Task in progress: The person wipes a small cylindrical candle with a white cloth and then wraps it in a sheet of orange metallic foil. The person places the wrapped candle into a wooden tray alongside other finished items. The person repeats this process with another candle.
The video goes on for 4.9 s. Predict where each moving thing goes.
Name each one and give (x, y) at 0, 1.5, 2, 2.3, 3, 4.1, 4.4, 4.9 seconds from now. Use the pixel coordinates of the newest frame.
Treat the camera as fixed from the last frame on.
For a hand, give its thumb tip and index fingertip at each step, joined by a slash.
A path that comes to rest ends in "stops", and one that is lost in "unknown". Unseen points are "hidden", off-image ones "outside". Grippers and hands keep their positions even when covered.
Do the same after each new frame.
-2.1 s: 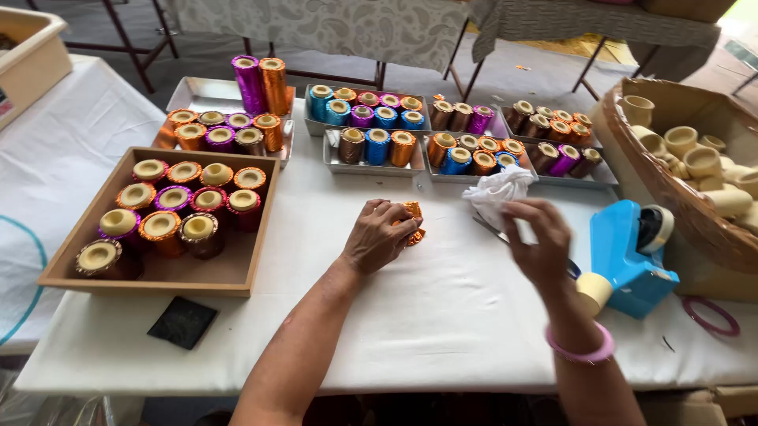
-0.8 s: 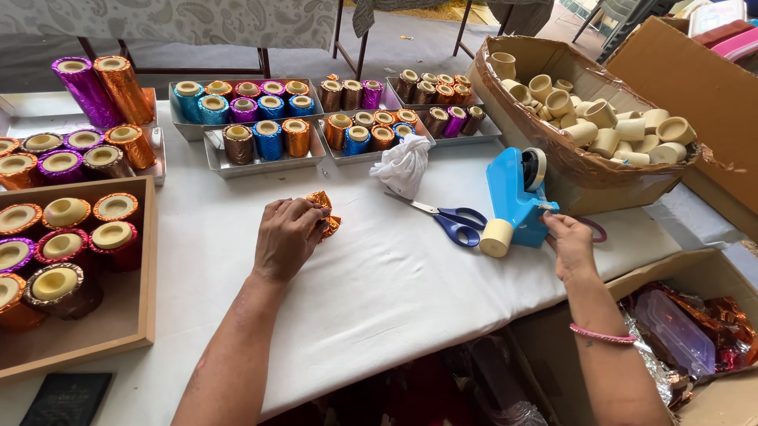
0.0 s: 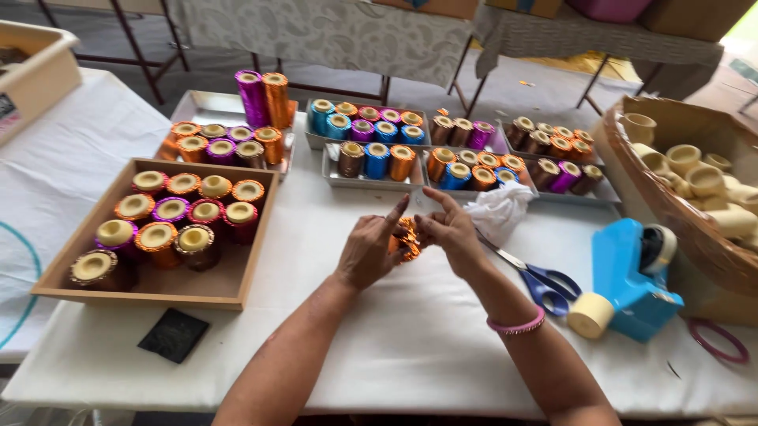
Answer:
orange foil-wrapped candle: (405, 238) (406, 236) (397, 225) (399, 229) (413, 240) (408, 234) (395, 221) (392, 227)
left hand: (410, 249)/(401, 198) (414, 251)/(411, 213) (402, 240)/(385, 193) (403, 246)/(392, 199) (400, 247)/(413, 212) (391, 233)/(400, 201) (379, 233)/(380, 199) (387, 243)/(385, 206)
right hand: (419, 220)/(419, 192) (422, 241)/(425, 213) (413, 243)/(433, 201) (408, 248)/(428, 222) (393, 261)/(417, 227) (396, 258)/(411, 219) (412, 242)/(424, 235) (406, 251)/(417, 225)

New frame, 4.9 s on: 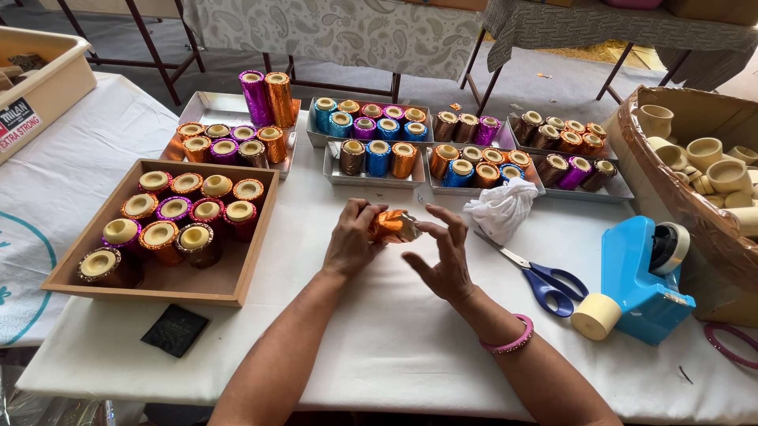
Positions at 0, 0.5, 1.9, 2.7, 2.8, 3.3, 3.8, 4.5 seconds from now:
orange foil-wrapped candle: (392, 226) (384, 212) (396, 227) (400, 231) (398, 232) (398, 234) (402, 234) (405, 234)
left hand: (387, 241)/(384, 205) (401, 243)/(383, 208) (408, 250)/(393, 197) (408, 255)/(394, 200) (415, 258)/(397, 200) (413, 258)/(397, 200) (413, 261)/(400, 200) (411, 254)/(398, 195)
right hand: (404, 250)/(415, 224) (410, 249)/(424, 234) (399, 251)/(402, 241) (403, 253)/(412, 236) (402, 250)/(406, 237) (404, 252)/(410, 239) stops

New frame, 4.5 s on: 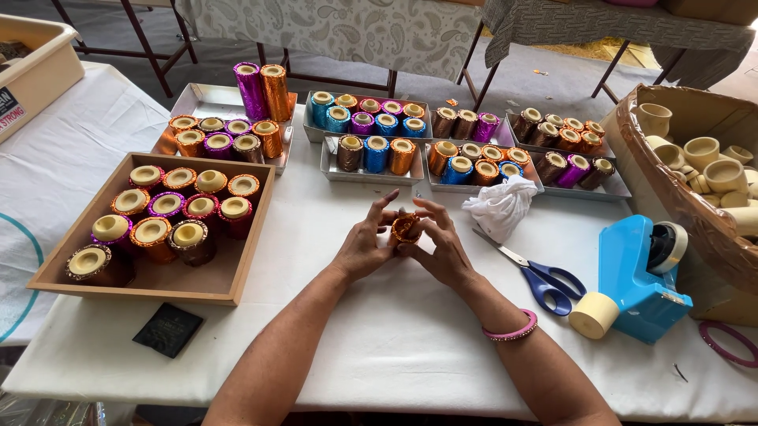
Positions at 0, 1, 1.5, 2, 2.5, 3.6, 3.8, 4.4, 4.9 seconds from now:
left hand: (409, 250)/(397, 191) (415, 260)/(404, 197) (413, 255)/(400, 195) (417, 261)/(403, 196) (418, 261)/(405, 198) (411, 254)/(402, 234) (409, 252)/(401, 226) (411, 251)/(406, 226) (410, 250)/(411, 215)
right hand: (401, 250)/(410, 237) (402, 256)/(412, 242) (402, 252)/(412, 242) (401, 252)/(412, 243) (402, 251)/(412, 244) (401, 249)/(422, 227) (401, 251)/(412, 235) stops

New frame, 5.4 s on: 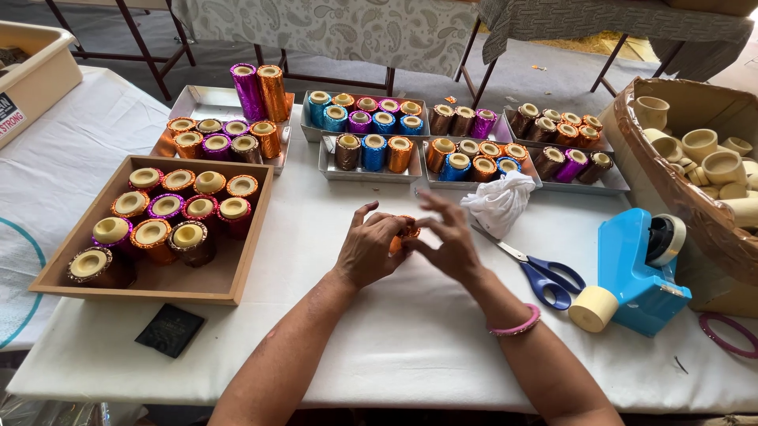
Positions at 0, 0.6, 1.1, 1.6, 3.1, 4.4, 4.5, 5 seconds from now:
orange foil-wrapped candle: (403, 238) (396, 232) (398, 226) (408, 220) (403, 232) stops
right hand: (410, 238)/(418, 225) (718, 209)/(717, 205) unknown

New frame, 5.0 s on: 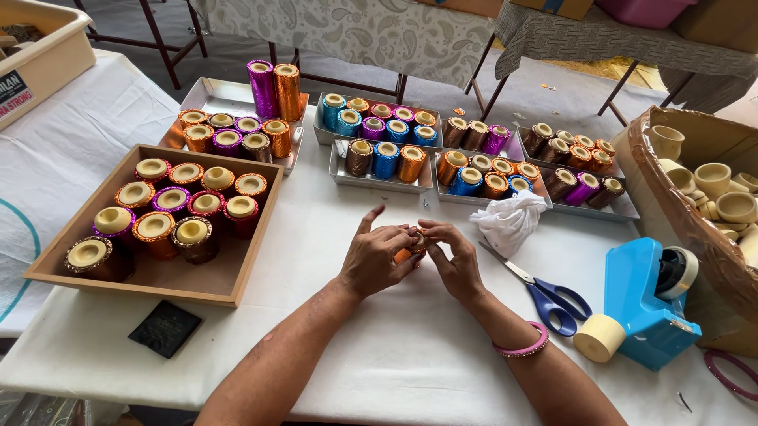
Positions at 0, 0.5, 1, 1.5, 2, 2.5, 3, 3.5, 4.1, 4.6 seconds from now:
orange foil-wrapped candle: (409, 246) (414, 246) (407, 249) (298, 231) (178, 266) (277, 252) stops
plain cream cylindrical candle: hidden hidden hidden hidden hidden hidden hidden hidden (607, 149) (633, 144)
small round cream cap: (415, 238) (418, 240) (414, 244) (297, 231) (177, 260) (227, 250) (277, 241) stops
left hand: (420, 258)/(413, 245) (420, 260)/(414, 243) (411, 261)/(414, 244) (392, 224)/(385, 201) (406, 232)/(404, 224) (406, 236)/(404, 228) (412, 240)/(408, 228) (332, 238)/(329, 234) (304, 261)/(300, 260) (301, 265)/(294, 263)
right hand: (425, 244)/(425, 236) (432, 238)/(433, 229) (413, 256)/(418, 230) (333, 238)/(353, 196) (228, 267)/(220, 225) (239, 278)/(214, 193) (374, 201)/(393, 146) (679, 161)/(702, 158) (595, 171)/(609, 152) (621, 150)/(637, 144)

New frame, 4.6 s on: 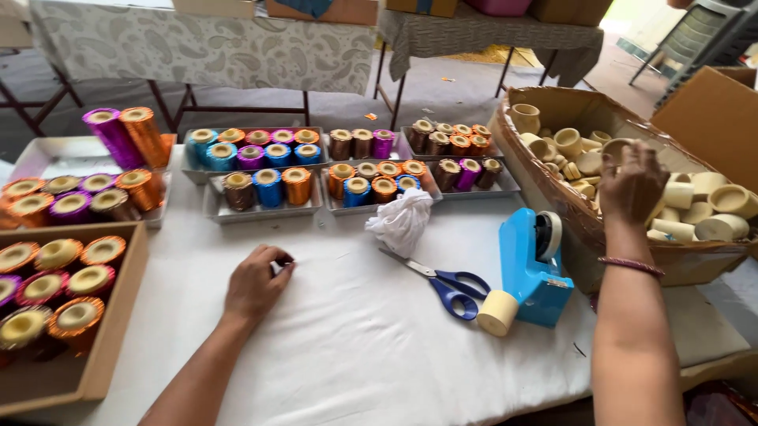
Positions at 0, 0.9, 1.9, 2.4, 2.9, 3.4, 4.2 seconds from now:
white cloth: (400, 221) (400, 221) (521, 226) (449, 232) (451, 231) (453, 231) (443, 243)
plain cream cylindrical candle: (617, 154) (433, 236) (424, 217) (424, 230) (409, 232) (403, 218) (409, 229)
left hand: (296, 269)/(290, 267) (425, 254)/(419, 222) (411, 206)/(410, 223) (417, 226)/(409, 233) (422, 236)/(419, 210) (407, 210)/(400, 209) (397, 203)/(410, 215)
right hand: (606, 159)/(622, 154) (441, 237)/(434, 223) (509, 227)/(528, 201) (421, 250)/(432, 208) (432, 248)/(424, 222) (435, 244)/(445, 215) (427, 255)/(427, 248)

